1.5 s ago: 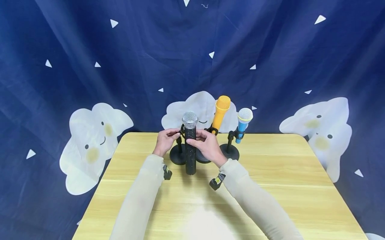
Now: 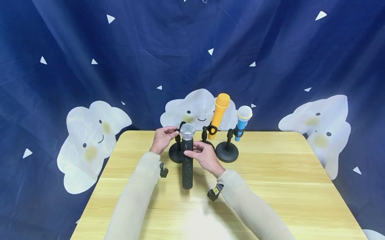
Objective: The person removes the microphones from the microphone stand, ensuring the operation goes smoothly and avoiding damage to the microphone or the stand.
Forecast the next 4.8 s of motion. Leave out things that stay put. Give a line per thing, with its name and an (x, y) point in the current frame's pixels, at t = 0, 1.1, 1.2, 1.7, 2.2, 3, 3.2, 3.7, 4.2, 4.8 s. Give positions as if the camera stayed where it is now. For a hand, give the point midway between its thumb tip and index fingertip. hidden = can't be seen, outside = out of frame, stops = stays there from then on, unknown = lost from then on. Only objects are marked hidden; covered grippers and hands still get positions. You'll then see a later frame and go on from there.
black microphone with silver head: (188, 158) (187, 166) (187, 167) (187, 170) (186, 173) (186, 175) (185, 176) (185, 178) stops
right hand: (185, 149) (185, 158) (185, 158) (185, 161) (184, 163) (183, 166) (183, 167) (182, 168) stops

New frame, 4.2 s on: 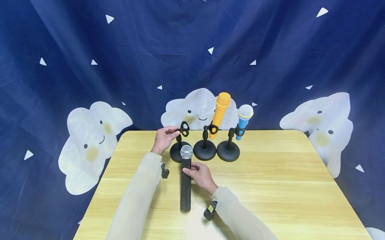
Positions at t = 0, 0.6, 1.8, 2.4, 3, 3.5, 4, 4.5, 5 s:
right hand: (184, 169) (184, 169) (183, 171) (185, 174) (184, 174) (183, 176) stops

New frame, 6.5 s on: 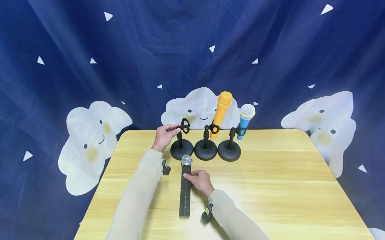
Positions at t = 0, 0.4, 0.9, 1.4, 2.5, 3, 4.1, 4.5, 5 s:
left hand: (178, 127) (178, 127) (178, 127) (176, 127) (178, 135) (182, 140) (191, 142) (193, 141) (194, 141)
right hand: (185, 177) (186, 177) (186, 175) (189, 173) (196, 169) (198, 166) (200, 163) stops

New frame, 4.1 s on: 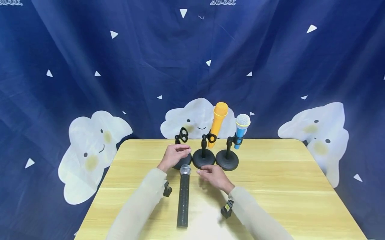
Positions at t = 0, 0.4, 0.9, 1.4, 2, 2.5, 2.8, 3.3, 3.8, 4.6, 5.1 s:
left hand: (189, 150) (191, 149) (192, 149) (193, 147) (195, 146) (197, 144) (198, 143) (199, 141) (202, 139) (204, 138) (205, 137)
right hand: (198, 170) (199, 168) (199, 168) (200, 166) (200, 164) (205, 159) (207, 156) (213, 149) (215, 146) (216, 140) (218, 135)

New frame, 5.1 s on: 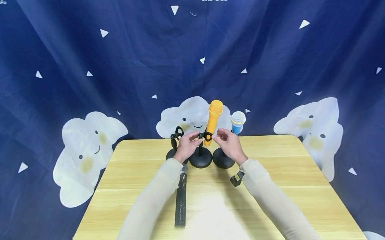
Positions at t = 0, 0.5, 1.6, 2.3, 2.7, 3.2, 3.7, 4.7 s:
right hand: (214, 133) (212, 129) (210, 124) stops

